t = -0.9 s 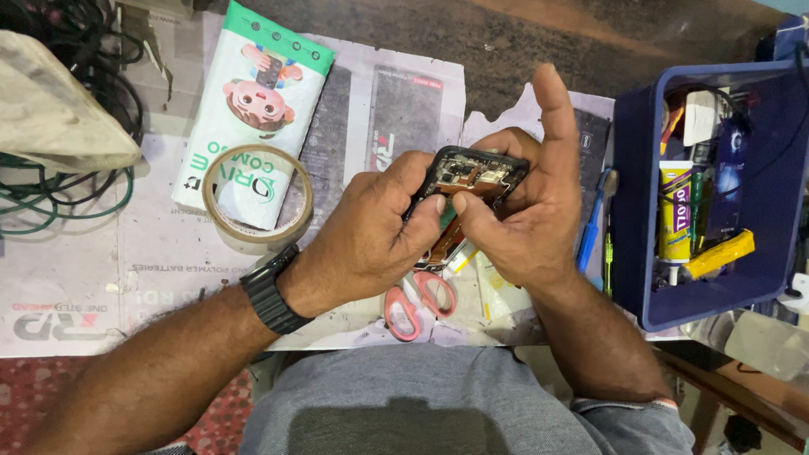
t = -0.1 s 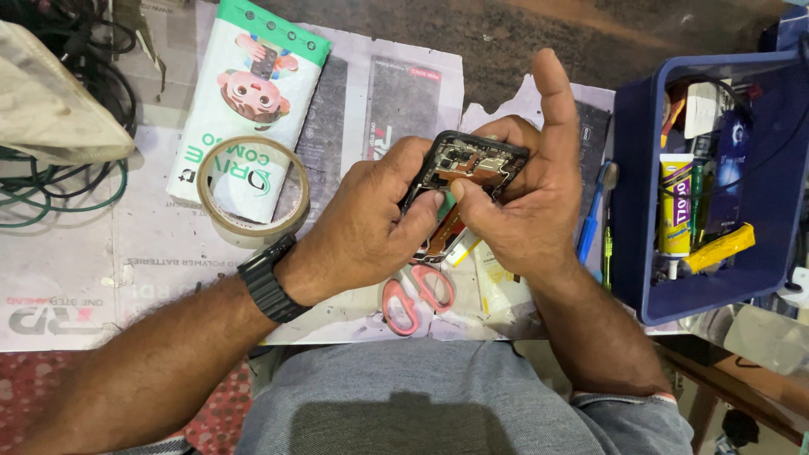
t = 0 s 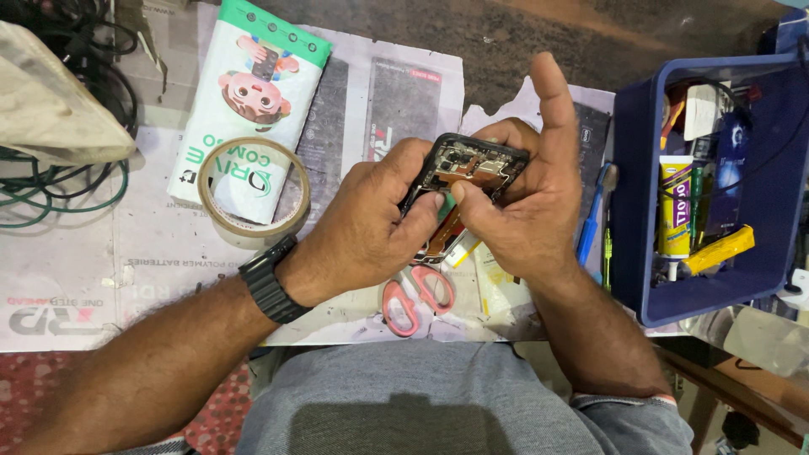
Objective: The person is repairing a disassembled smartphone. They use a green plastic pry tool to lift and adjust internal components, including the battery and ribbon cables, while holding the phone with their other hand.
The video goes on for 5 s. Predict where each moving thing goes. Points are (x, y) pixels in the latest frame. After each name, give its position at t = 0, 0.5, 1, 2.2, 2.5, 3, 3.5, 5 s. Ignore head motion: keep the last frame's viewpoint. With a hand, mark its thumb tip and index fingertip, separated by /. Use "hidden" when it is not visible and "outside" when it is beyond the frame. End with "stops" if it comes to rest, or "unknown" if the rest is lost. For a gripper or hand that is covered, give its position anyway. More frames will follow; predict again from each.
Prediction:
disassembled black smartphone: (456, 196) (459, 197) (464, 200) (442, 184) (437, 187) (441, 179) (451, 185) (466, 181)
left hand: (435, 196)/(443, 166) (438, 201)/(452, 164) (440, 210)/(461, 164) (429, 173)/(447, 136) (423, 180)/(435, 147) (426, 183)/(437, 129) (433, 195)/(444, 138) (430, 198)/(452, 192)
right hand: (463, 183)/(552, 75) (465, 185)/(545, 73) (471, 196)/(544, 75) (462, 187)/(578, 114) (448, 173)/(515, 102) (454, 176)/(518, 100) (454, 186)/(540, 122) (504, 143)/(571, 60)

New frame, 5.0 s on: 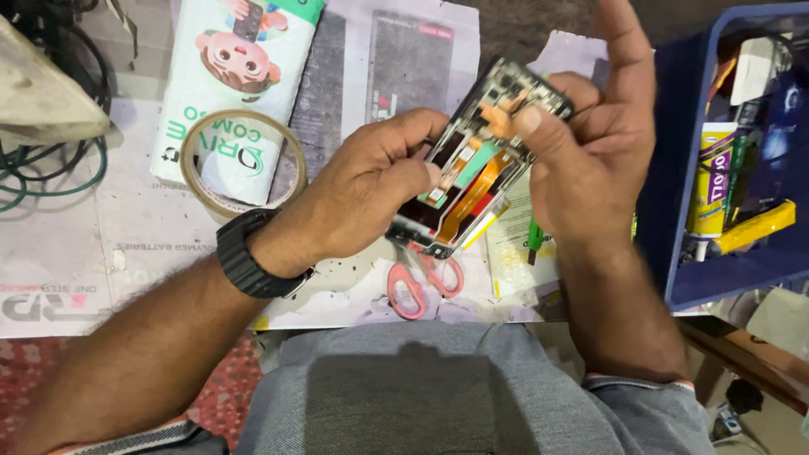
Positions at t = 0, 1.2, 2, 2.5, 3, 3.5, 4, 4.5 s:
disassembled black smartphone: (478, 157) (469, 181) (463, 173) (454, 158) (452, 163) (454, 165) (442, 169) (461, 203)
left hand: (437, 176)/(461, 169) (454, 172)/(450, 165) (449, 165)/(451, 151) (445, 163)/(439, 127) (446, 169)/(439, 134) (440, 154)/(438, 134) (426, 157)/(431, 129) (444, 191)/(447, 109)
right hand: (522, 114)/(606, 10) (500, 150)/(587, 41) (495, 148)/(651, 41) (459, 163)/(576, 88) (460, 157)/(571, 83) (498, 144)/(670, 55) (617, 184)/outside (532, 215)/(642, 171)

